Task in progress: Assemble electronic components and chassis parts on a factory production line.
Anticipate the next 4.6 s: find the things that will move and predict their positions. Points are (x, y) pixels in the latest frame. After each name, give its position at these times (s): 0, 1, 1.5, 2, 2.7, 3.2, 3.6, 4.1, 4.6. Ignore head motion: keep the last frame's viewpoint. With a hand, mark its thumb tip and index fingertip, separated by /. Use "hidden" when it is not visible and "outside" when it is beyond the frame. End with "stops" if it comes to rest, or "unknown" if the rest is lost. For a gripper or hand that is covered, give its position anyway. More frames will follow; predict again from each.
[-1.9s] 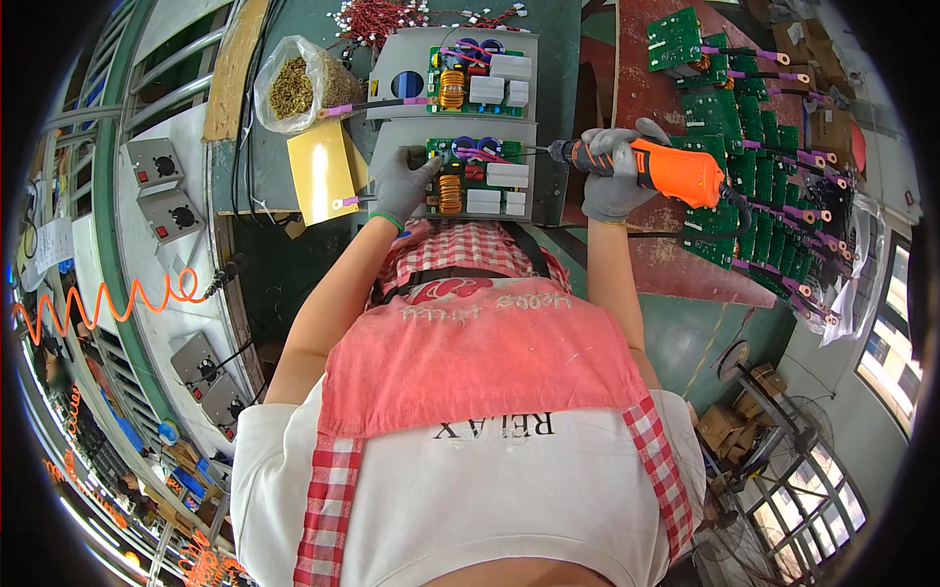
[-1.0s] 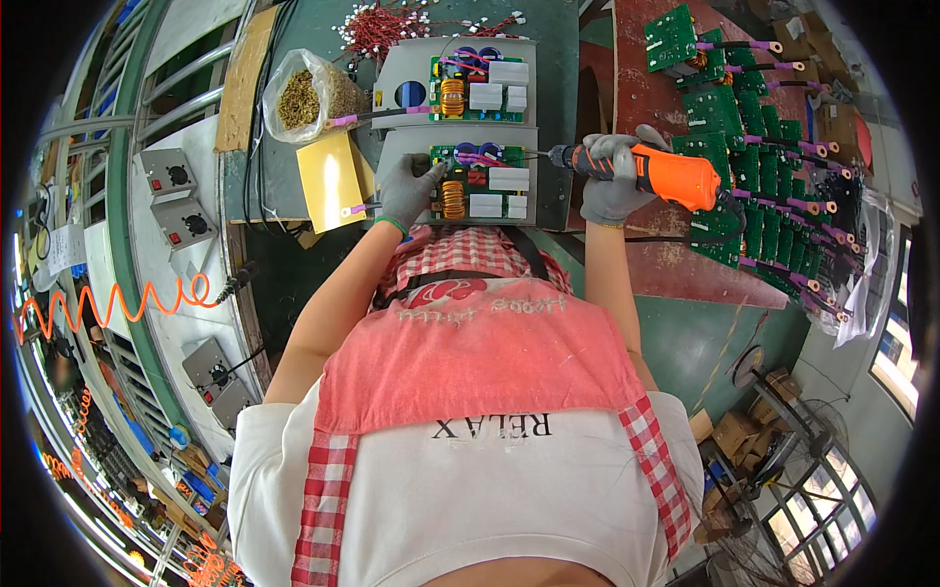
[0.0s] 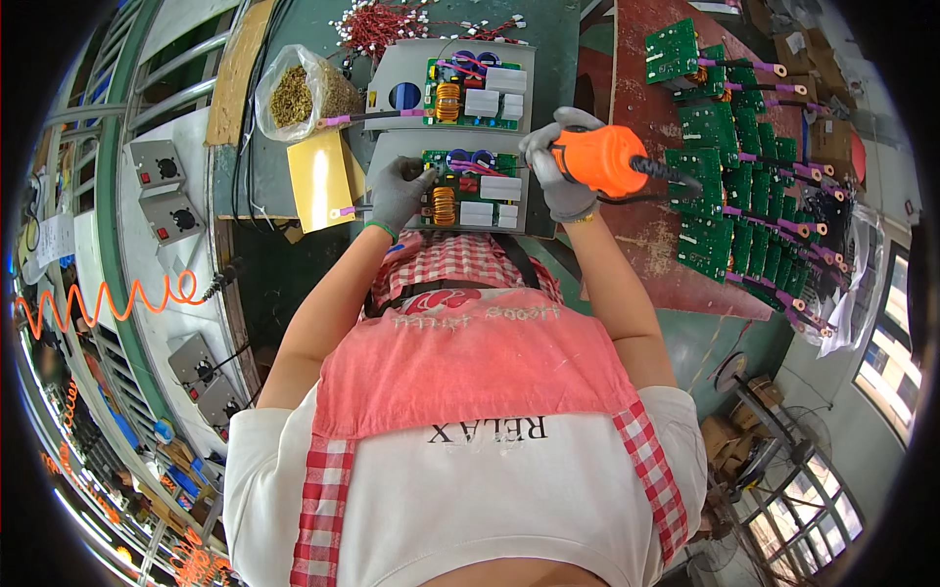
orange electric screwdriver: (590, 158) (613, 146) (537, 270) (537, 282) (511, 267) (462, 210) (454, 201) (448, 178) (421, 167)
left hand: (432, 172)/(422, 167) (389, 193)/(401, 178) (405, 226)/(425, 220) (409, 232)/(425, 232) (408, 238)/(422, 240) (426, 238)/(442, 238) (409, 213)/(431, 218) (412, 200)/(432, 210) (417, 206)/(431, 210)
right hand: (530, 147)/(559, 112) (574, 130)/(597, 83) (526, 283)/(532, 191) (522, 295)/(524, 207) (491, 275)/(492, 199) (424, 216)/(421, 174) (413, 210)/(412, 173) (402, 190)/(390, 169) (391, 197)/(374, 188)

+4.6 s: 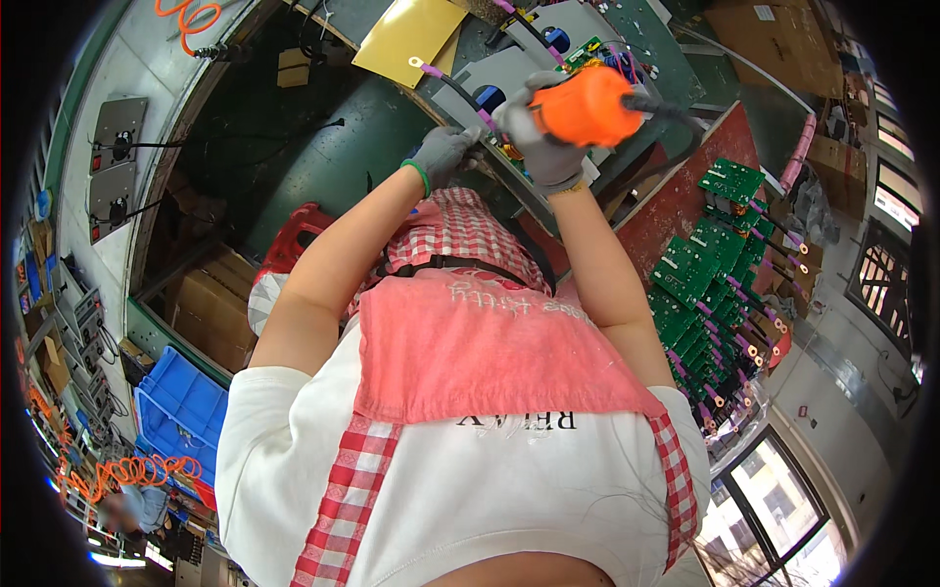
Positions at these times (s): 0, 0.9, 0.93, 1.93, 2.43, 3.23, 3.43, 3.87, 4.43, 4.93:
orange electric screwdriver: (573, 110) (775, 251) (776, 246) (734, 98) (713, 83) (702, 69) (686, 66) (718, 65) (783, 179) (766, 247)
left hand: (475, 133)/(479, 146) (583, 74)/(578, 101) (587, 71)/(581, 99) (593, 60)/(580, 63) (581, 73)/(589, 52) (589, 72)/(591, 52) (586, 73)/(586, 54) (585, 73)/(587, 53) (613, 59)/(618, 80) (622, 97)/(616, 119)
right hand: (516, 106)/(518, 86) (775, 254)/(810, 233) (775, 247)/(810, 227) (712, 68)/(742, 74) (687, 52)/(715, 57) (660, 36)/(690, 31) (646, 37)/(665, 20) (687, 34)/(708, 36) (779, 178)/(803, 174) (758, 244)/(794, 234)

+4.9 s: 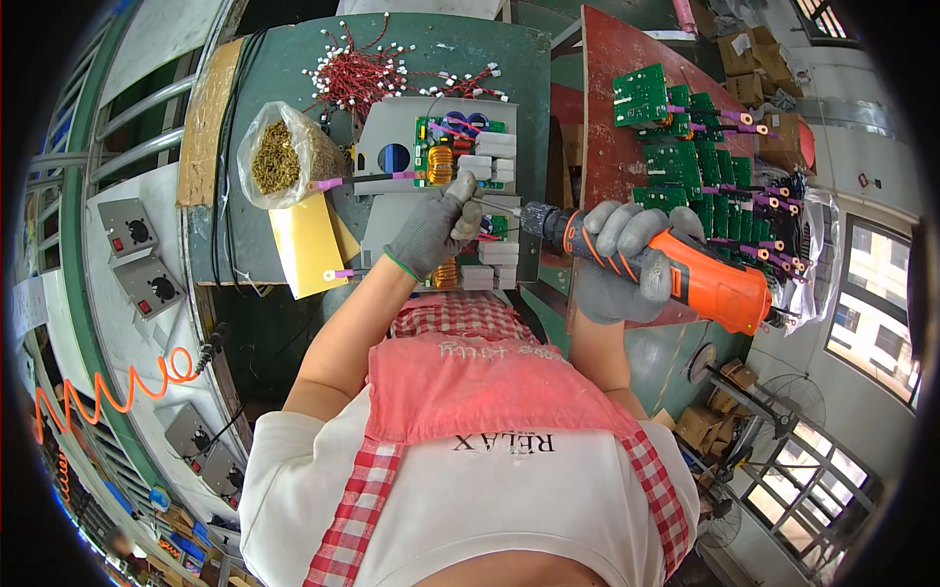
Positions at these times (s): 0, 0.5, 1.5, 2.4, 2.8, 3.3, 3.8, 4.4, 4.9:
orange electric screwdriver: (658, 261) (652, 290) (605, 196) (604, 214) (594, 252) (529, 175) (497, 157) (458, 147) (459, 136)
left hand: (464, 175)/(478, 194) (484, 212)/(493, 230) (408, 211)/(417, 199) (405, 219)/(420, 210) (407, 223)/(424, 222) (413, 213)/(433, 218) (378, 222)/(389, 212) (362, 213)/(391, 218) (378, 209)/(389, 206)
right hand: (647, 267)/(688, 209) (634, 286)/(664, 234) (559, 183)/(579, 156) (565, 215)/(584, 162) (566, 257)/(586, 188) (481, 180)/(493, 129) (447, 162)/(456, 123) (407, 174)/(397, 159) (410, 161)/(412, 135)

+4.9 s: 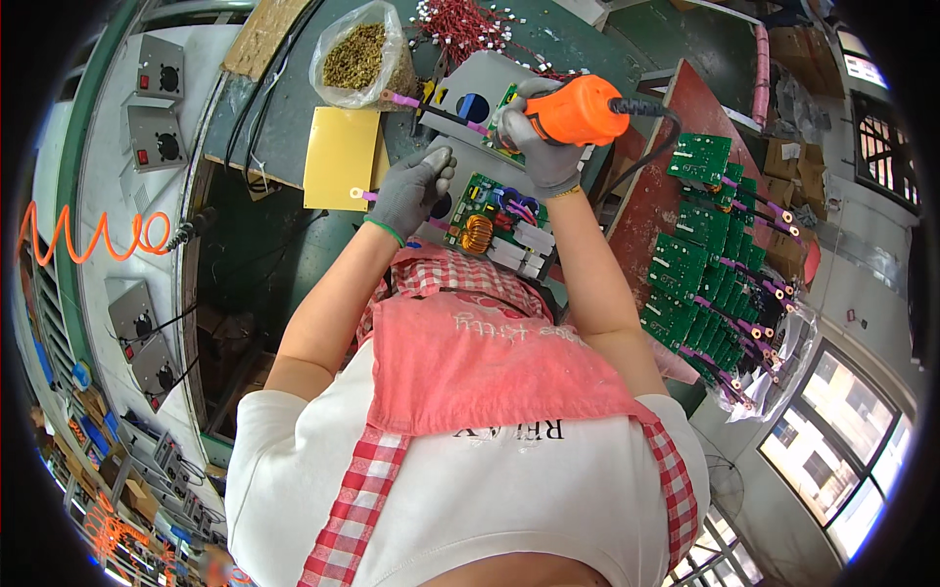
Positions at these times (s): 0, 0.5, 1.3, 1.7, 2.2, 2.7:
orange electric screwdriver: (566, 114) (672, 212) (707, 175) (691, 164) (683, 125) (678, 111)
left hand: (438, 149)/(448, 152) (473, 133)/(481, 145) (479, 112)/(489, 112) (444, 106)/(453, 104) (444, 104)/(453, 103) (350, 67)/(346, 57)
right hand: (509, 115)/(522, 93) (638, 206)/(677, 156) (682, 147)/(711, 140) (666, 135)/(690, 130) (650, 104)/(661, 100) (645, 96)/(667, 89)

